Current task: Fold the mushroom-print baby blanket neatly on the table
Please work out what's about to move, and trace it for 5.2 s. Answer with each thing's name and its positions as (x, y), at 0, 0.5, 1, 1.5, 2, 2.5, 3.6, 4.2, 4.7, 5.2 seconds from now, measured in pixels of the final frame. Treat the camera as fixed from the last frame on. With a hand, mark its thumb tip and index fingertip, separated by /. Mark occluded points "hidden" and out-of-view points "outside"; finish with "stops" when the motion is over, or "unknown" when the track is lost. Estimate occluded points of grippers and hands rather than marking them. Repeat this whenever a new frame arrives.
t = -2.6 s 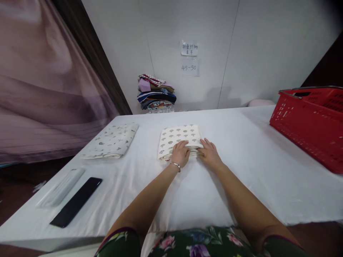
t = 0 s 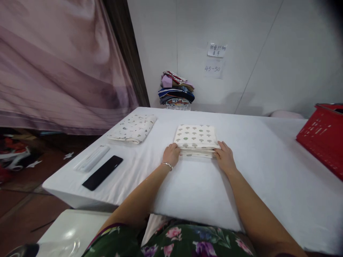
left hand: (178, 151)/(179, 154) (178, 151)/(179, 151) (184, 148)/(186, 144) (182, 148)/(185, 146) (180, 148)/(184, 145) (177, 149)/(183, 142) (188, 153)/(187, 143) (189, 156)/(190, 146) stops
right hand: (216, 152)/(214, 152) (215, 155)/(213, 153) (209, 151)/(205, 148) (208, 153)/(204, 150) (208, 150)/(204, 147) (215, 150)/(208, 145) (193, 149)/(194, 142) (190, 136)/(192, 131) (177, 135)/(178, 129) (199, 133)/(202, 128)

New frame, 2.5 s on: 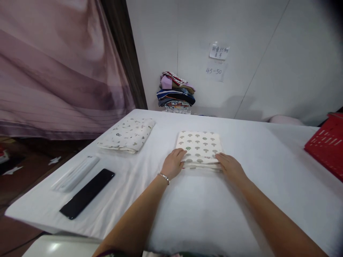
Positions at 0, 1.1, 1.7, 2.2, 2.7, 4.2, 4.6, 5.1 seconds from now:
left hand: (180, 161)/(186, 153) (192, 168)/(191, 155) (194, 170)/(195, 158) (193, 168)/(194, 159) (194, 169)/(195, 159) (182, 164)/(180, 157) (179, 164)/(179, 157) (178, 165)/(180, 151)
right hand: (223, 163)/(215, 156) (199, 162)/(199, 152) (193, 145)/(195, 138) (179, 143)/(179, 137) (203, 141)/(205, 135) (193, 163)/(188, 156) (191, 166)/(189, 158) (207, 165)/(206, 155)

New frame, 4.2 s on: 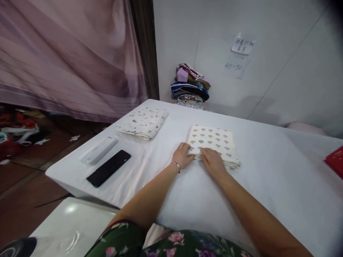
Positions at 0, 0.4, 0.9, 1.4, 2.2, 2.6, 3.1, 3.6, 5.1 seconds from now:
cream mushroom-print baby blanket: (212, 144) (212, 144) (210, 143) (210, 144) (210, 143) (210, 142) (211, 143) (215, 143) (209, 157)
left hand: (192, 156)/(191, 148) (189, 155)/(191, 149) (189, 156)/(191, 143) (188, 156)/(192, 145) (189, 147)/(185, 141) (182, 148)/(190, 143) (185, 148)/(195, 145) (192, 148)/(197, 140) (189, 135)/(182, 130)
right hand: (204, 156)/(199, 149) (201, 159)/(200, 151) (217, 160)/(218, 150) (232, 163)/(233, 152) (236, 156)/(238, 150) (242, 167)/(233, 157) (237, 163)/(229, 155) (243, 154)/(239, 144) (239, 143)/(236, 144)

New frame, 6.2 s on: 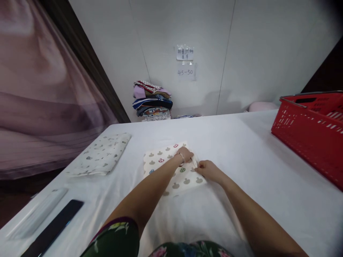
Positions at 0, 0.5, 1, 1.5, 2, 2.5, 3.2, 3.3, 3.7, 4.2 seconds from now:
left hand: (193, 155)/(190, 160) (194, 157)/(193, 161) (196, 155)/(192, 161) (193, 154)/(190, 158) (197, 152)/(194, 159) (168, 171)/(167, 162) (163, 162)/(158, 154) (164, 161)/(158, 154) (150, 165)/(149, 160) (153, 206)/(148, 195)
right hand: (196, 170)/(200, 172) (198, 165)/(201, 169) (196, 166)/(198, 167) (196, 168)/(195, 169) (196, 161)/(197, 164) (191, 170)/(191, 160) (174, 159)/(178, 148) (176, 156)/(180, 147) (179, 156)/(182, 147) (180, 155)/(183, 147)

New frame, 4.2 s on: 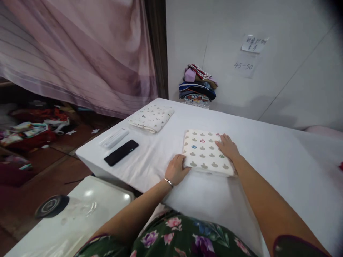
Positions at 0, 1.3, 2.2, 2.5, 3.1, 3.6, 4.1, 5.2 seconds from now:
cream mushroom-print baby blanket: (207, 151) (207, 152) (206, 152) (209, 152) (209, 150) (209, 149) (208, 150) (216, 142)
left hand: (188, 168)/(186, 159) (185, 167)/(185, 152) (203, 154)/(196, 143) (188, 150)/(188, 142) (183, 166)/(198, 159) (198, 170)/(210, 161) (221, 163)/(231, 150) (238, 126)/(239, 113)
right hand: (217, 142)/(220, 136) (211, 155)/(215, 147) (213, 146)/(217, 140) (232, 148)/(234, 145) (234, 157)/(237, 156) (234, 155)/(237, 151) (236, 147)/(237, 145) (256, 162)/(240, 147)

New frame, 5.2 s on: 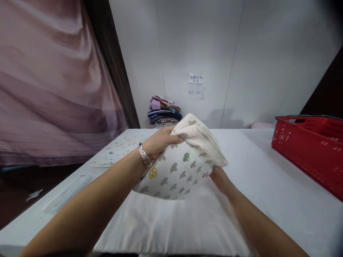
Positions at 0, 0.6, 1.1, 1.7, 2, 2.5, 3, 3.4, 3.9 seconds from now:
cream mushroom-print baby blanket: (181, 158) (207, 174) (197, 180) (195, 182) (195, 181) (195, 182) (194, 181) (194, 176) (195, 177)
left hand: (185, 142)/(188, 131) (179, 167)/(183, 165) (163, 167)/(161, 166) (167, 169)/(165, 172) (168, 168)/(166, 163) (168, 168)/(169, 166) (167, 168)/(169, 166) (167, 167)/(169, 166) (172, 167)/(172, 161)
right hand: (215, 164)/(205, 156) (208, 140)/(206, 143) (198, 155)/(200, 152) (194, 152)/(197, 154) (193, 151)/(193, 148) (191, 149)/(192, 150) (184, 157)/(185, 151) (178, 177)/(179, 166) (193, 172)/(193, 162)

